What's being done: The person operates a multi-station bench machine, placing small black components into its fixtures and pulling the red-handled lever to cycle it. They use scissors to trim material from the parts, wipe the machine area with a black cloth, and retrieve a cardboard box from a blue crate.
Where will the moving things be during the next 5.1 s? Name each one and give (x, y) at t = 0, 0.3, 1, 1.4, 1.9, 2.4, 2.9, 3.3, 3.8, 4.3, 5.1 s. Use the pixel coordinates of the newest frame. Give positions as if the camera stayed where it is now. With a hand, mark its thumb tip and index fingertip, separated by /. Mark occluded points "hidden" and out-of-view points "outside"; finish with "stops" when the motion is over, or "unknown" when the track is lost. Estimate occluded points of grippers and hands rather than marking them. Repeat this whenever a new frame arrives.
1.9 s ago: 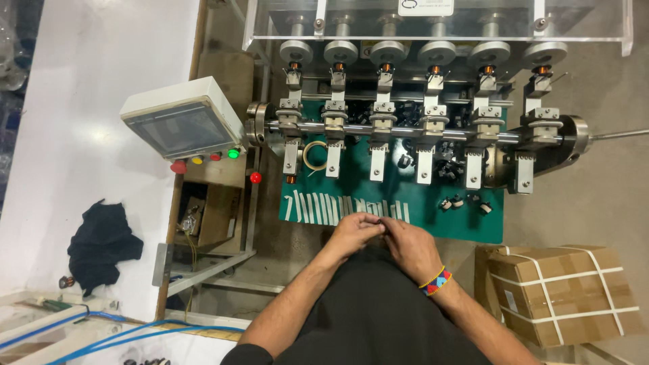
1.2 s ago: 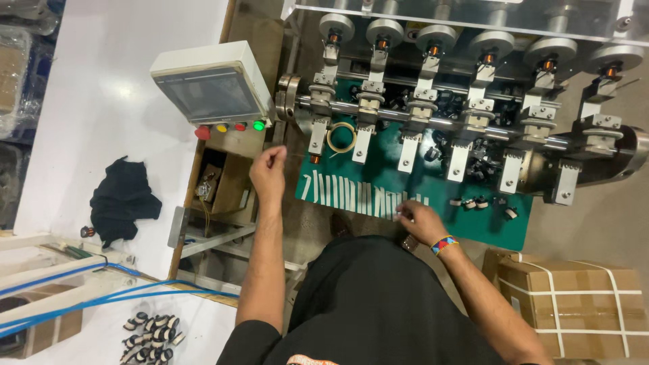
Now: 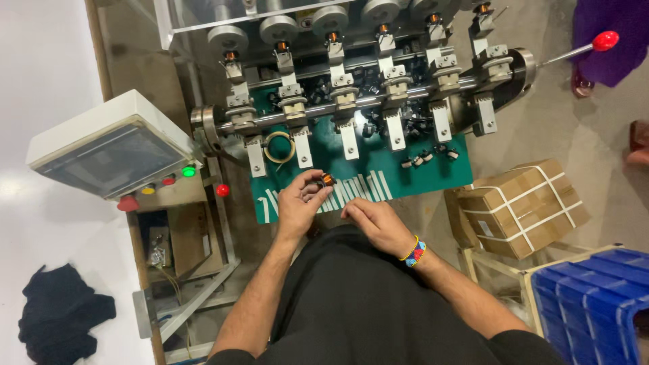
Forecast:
copper-wound bobbin: (327, 179) (358, 210) (341, 205) (352, 196) (345, 195) (344, 204) (355, 203) (387, 205) (418, 201) (424, 170) (424, 170)
white tape strip: (385, 185) (385, 185) (387, 180) (370, 218) (355, 203) (346, 203) hidden hidden hidden hidden hidden
left hand: (330, 189)/(324, 173) (354, 216)/(355, 199) (344, 212)/(333, 199) (356, 206)/(346, 185) (350, 205)/(349, 188) (336, 205)/(349, 198) (354, 218)/(352, 177) (383, 219)/(379, 181) (397, 202)/(380, 192) (334, 143)/(310, 118) (342, 136)/(333, 112)
right hand: (352, 210)/(350, 218) (369, 197)/(369, 201) (376, 169)/(374, 160) (372, 206)/(372, 200) (362, 217)/(361, 216) (356, 202)/(355, 192) (365, 201)/(361, 189) (396, 200)/(395, 195) (415, 202)/(421, 194) (421, 211)/(422, 196) (414, 233)/(412, 233)

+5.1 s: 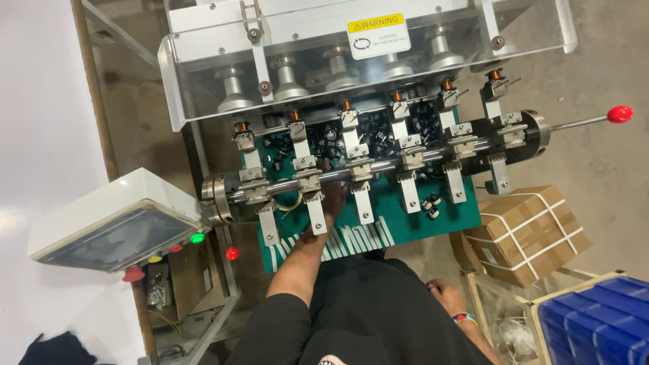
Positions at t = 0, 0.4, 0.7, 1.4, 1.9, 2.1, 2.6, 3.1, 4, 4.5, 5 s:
handful of black bobbins: hidden hidden hidden (366, 232) (372, 239) (382, 246) (416, 247) (416, 246) (419, 240) (380, 241) (392, 236)
empty black bobbin: hidden hidden hidden hidden hidden (405, 231) (453, 239) (493, 200) stops
empty black bobbin: hidden hidden hidden hidden hidden hidden hidden hidden (454, 233) (454, 208) (455, 207)
left hand: (350, 180)/(341, 158) (345, 183)/(337, 156) (359, 185)/(353, 172) (359, 203)/(381, 211) (372, 215)/(384, 220) (386, 221)/(396, 230) (422, 227)/(423, 232) (417, 229)/(416, 228) (422, 218)/(422, 220) (394, 242)/(383, 227) (401, 242)/(389, 218)
right hand: (425, 278)/(423, 276) (423, 279)/(420, 276) (426, 284)/(421, 282) (408, 263)/(408, 259) (384, 225)/(386, 215) (401, 224)/(396, 218) (436, 237)/(431, 224) (487, 188)/(470, 195) (433, 235)/(429, 219) (438, 195)/(425, 198) (399, 233)/(389, 225)

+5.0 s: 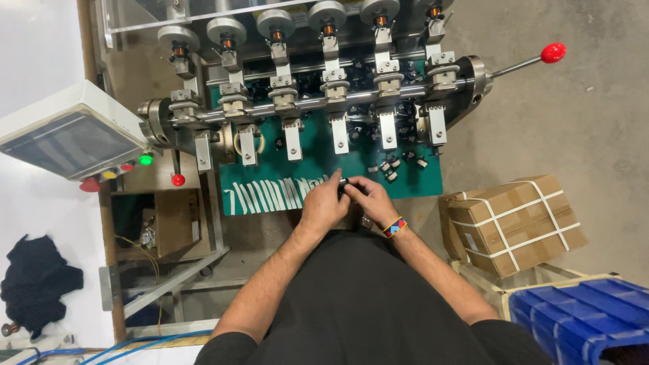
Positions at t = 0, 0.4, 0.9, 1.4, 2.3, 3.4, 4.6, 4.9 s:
handful of black bobbins: (340, 188) (316, 209) (307, 193) (287, 206) (271, 204) hidden hidden hidden
empty black bobbin: (345, 184) (343, 159) stops
empty black bobbin: hidden hidden hidden (311, 183) (318, 169) stops
empty black bobbin: hidden hidden hidden hidden (281, 201) (278, 175) stops
left hand: (347, 195)/(339, 170) (324, 199)/(326, 184) (317, 194)/(311, 178) (293, 193)/(291, 183) (271, 187)/(273, 183) (245, 192)/(255, 186) (247, 235)/(239, 250) (241, 252)/(240, 265)
right hand: (342, 183)/(337, 177) (349, 156)/(343, 154) (343, 160)/(334, 164) (309, 170)/(301, 179) (270, 197)/(267, 189) (241, 206)/(241, 191) (257, 205)/(261, 191) (376, 173)/(383, 160)

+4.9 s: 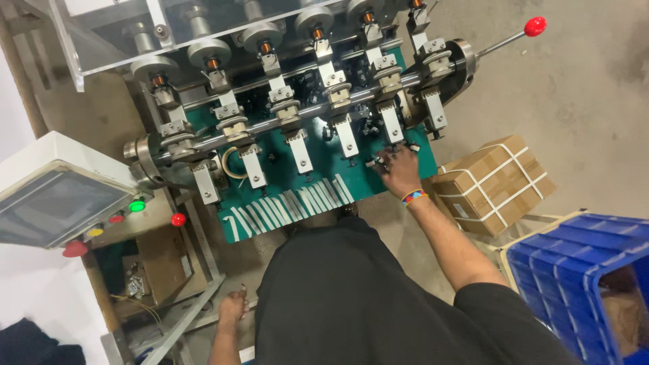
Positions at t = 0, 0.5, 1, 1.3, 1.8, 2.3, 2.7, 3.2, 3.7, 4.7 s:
bunch of taped coils: (383, 160) (384, 160) (369, 162) (377, 156) (369, 157) (383, 156) (370, 159) (365, 151) (369, 181) outside
left hand: (250, 275)/(252, 289) (292, 246)/(293, 253) (310, 289)/(310, 298) (312, 275)/(308, 283) (312, 274)/(311, 285) (313, 283)/(311, 295) (311, 280)/(310, 287) (312, 284)/(309, 294) (301, 291)/(299, 296) (285, 360)/(284, 353)
right hand: (373, 166)/(377, 152) (391, 160)/(391, 138) (377, 182)/(358, 173) (383, 176)/(371, 163) (364, 167)/(359, 155) (377, 168)/(369, 152) (366, 173)/(354, 157) (361, 165)/(350, 154) (350, 174)/(345, 176) outside

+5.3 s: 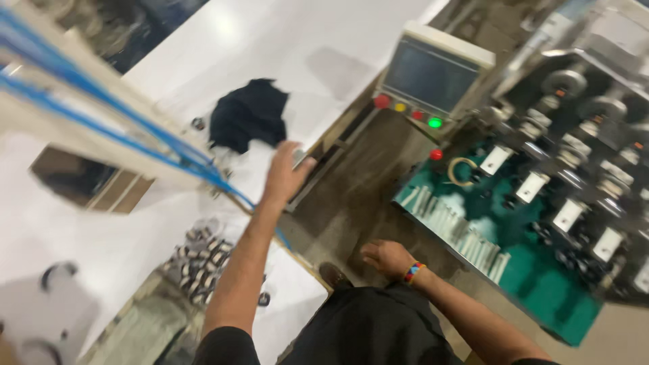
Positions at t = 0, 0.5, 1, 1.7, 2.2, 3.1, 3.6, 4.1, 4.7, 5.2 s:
black cloth: (249, 116) (261, 127) (435, 244) (515, 261) (561, 294) (500, 295) (546, 294) (550, 297) (581, 303) (597, 336)
left hand: (314, 159)/(299, 140) (291, 115)/(282, 114) (431, 241)/(421, 221) (530, 330)/(517, 264) outside/(615, 298) (561, 263)/(544, 261) outside (599, 279)/(594, 285) outside/(618, 332) (475, 298)/(468, 275)
right hand: (365, 259)/(362, 252) (420, 287)/(421, 279) (417, 231)/(409, 215) (489, 296)/(487, 274) (514, 275)/(513, 258) (473, 304)/(472, 285) (496, 295)/(491, 279) (536, 285)/(533, 273) (585, 332)/(603, 318) (594, 321)/(607, 325)

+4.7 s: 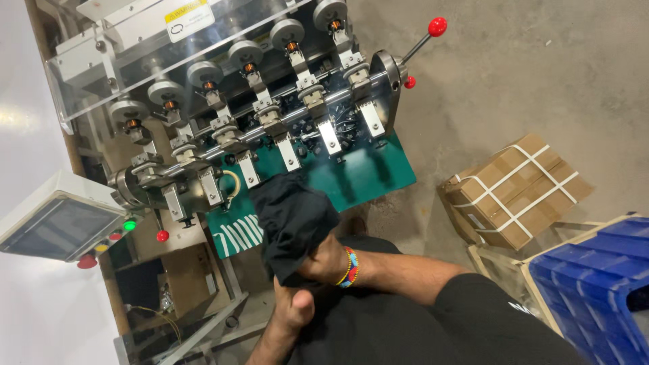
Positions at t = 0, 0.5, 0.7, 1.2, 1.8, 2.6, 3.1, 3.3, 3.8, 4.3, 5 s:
black cloth: (292, 223) (397, 160) (382, 152) (399, 161) (387, 159) (357, 192) (312, 174) (300, 172) (288, 173) (337, 186) (353, 182)
left hand: (303, 293)/(294, 240) (297, 263)/(287, 248) (285, 276)/(273, 268) (275, 324)/(279, 333) (282, 294)/(285, 297) (281, 297)/(283, 305) (275, 320)/(280, 325) (274, 321)/(277, 326) (265, 313)/(270, 317) (276, 295)/(282, 303) (286, 286)/(287, 290)
right hand: (289, 260)/(282, 240) (384, 155)/(392, 146) (366, 144)/(373, 145) (382, 149)/(387, 144) (372, 168)/(372, 151) (350, 193)/(346, 179) (310, 179)/(296, 182) (295, 180)/(282, 183) (283, 182)/(273, 183) (331, 186)/(314, 177) (348, 187)/(332, 172)

